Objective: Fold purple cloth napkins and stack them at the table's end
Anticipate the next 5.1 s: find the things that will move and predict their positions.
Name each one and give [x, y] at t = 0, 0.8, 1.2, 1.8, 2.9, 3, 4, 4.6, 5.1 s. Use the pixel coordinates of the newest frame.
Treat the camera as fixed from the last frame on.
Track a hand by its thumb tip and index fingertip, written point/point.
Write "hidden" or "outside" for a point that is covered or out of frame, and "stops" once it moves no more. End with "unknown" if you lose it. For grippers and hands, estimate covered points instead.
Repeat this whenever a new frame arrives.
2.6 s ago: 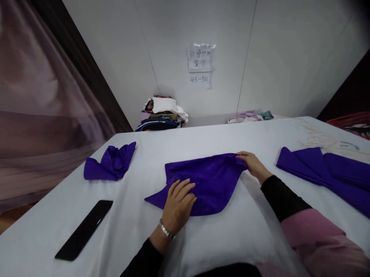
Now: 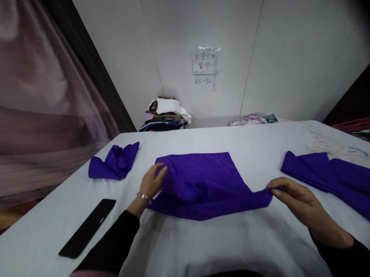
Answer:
purple cloth napkin: [202, 185] [200, 154] [208, 115] [211, 182] [221, 179] [219, 181] [220, 183] [216, 170] [217, 169]
left hand: [166, 169]/[165, 166] [152, 131]/[150, 132] [118, 124]/[117, 118] [164, 222]/[169, 221] [191, 201]/[199, 198] [191, 206]/[199, 204] unknown
right hand: [272, 192]/[267, 189] [249, 127]/[247, 130] [337, 108]/[332, 101] [283, 204]/[278, 206] [205, 214]/[207, 224] [212, 227]/[223, 234] [230, 208]/[222, 211] [229, 152]/[226, 149] [231, 149]/[230, 145]

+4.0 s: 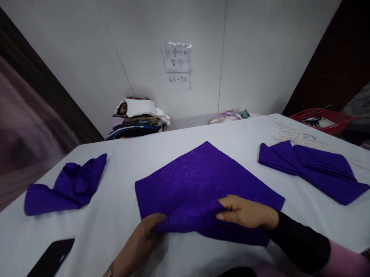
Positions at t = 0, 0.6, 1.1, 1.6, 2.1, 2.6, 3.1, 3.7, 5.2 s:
purple cloth napkin: [205, 191] [200, 172] [201, 169] [200, 169] [199, 169] [194, 170] [193, 177] [190, 188] [190, 188]
right hand: [219, 218]/[211, 222] [212, 152]/[209, 149] [213, 148]/[212, 144] [214, 150]/[213, 149] [216, 148]/[215, 149] [203, 158]/[202, 152] [193, 233]/[184, 204] [222, 211]/[213, 189] [252, 202]/[246, 183]

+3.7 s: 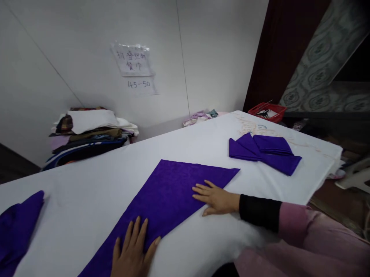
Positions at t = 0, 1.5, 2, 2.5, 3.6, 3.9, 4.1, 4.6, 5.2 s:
purple cloth napkin: [169, 196] [169, 196] [169, 196] [169, 196] [169, 196] [169, 196] [169, 196] [169, 196] [167, 205]
left hand: [151, 245]/[149, 224] [180, 233]/[166, 211] [198, 235]/[184, 208] outside [147, 237]/[134, 222] [150, 237]/[140, 221] [151, 237]/[141, 221] [153, 240]/[143, 220] [161, 245]/[157, 224]
right hand: [204, 217]/[192, 197] [231, 196]/[223, 180] unknown

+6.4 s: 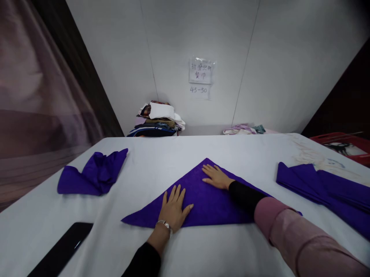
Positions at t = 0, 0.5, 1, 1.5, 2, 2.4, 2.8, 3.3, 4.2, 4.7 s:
purple cloth napkin: [207, 197] [207, 197] [207, 197] [207, 197] [207, 197] [207, 197] [207, 197] [215, 196] [215, 197] [220, 204]
right hand: [203, 181]/[202, 170] [187, 194]/[183, 179] [207, 164]/[209, 157] [210, 204]/[204, 186] [231, 194]/[229, 178] [227, 235]/[220, 205] [288, 214]/[286, 198] [292, 207]/[286, 201] [292, 208]/[286, 206] [274, 212]/[267, 200]

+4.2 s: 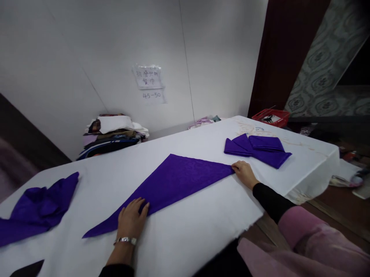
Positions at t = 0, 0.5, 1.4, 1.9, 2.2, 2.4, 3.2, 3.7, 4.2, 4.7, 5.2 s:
left hand: [147, 204]/[144, 200] [144, 204]/[143, 200] [136, 207]/[122, 205] [112, 211]/[90, 217] [192, 195]/[182, 181] [197, 197]/[189, 182] [111, 219]/[92, 222] [179, 200]/[170, 189] [171, 201]/[168, 189] unknown
right hand: [233, 167]/[231, 168] [218, 173]/[215, 168] [204, 195]/[198, 181] unknown

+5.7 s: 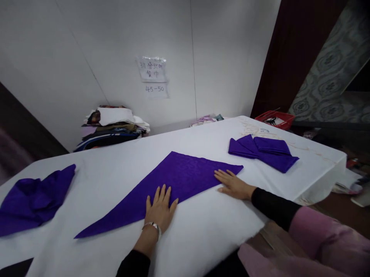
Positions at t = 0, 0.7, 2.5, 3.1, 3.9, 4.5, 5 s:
purple cloth napkin: [175, 178] [175, 178] [175, 178] [175, 178] [164, 186] [161, 183] [161, 183]
right hand: [219, 190]/[214, 175] [181, 224]/[174, 198] [232, 179]/[227, 173] [228, 179]/[226, 169] [181, 159]/[178, 159] [174, 156]/[172, 153] [173, 152]/[172, 154]

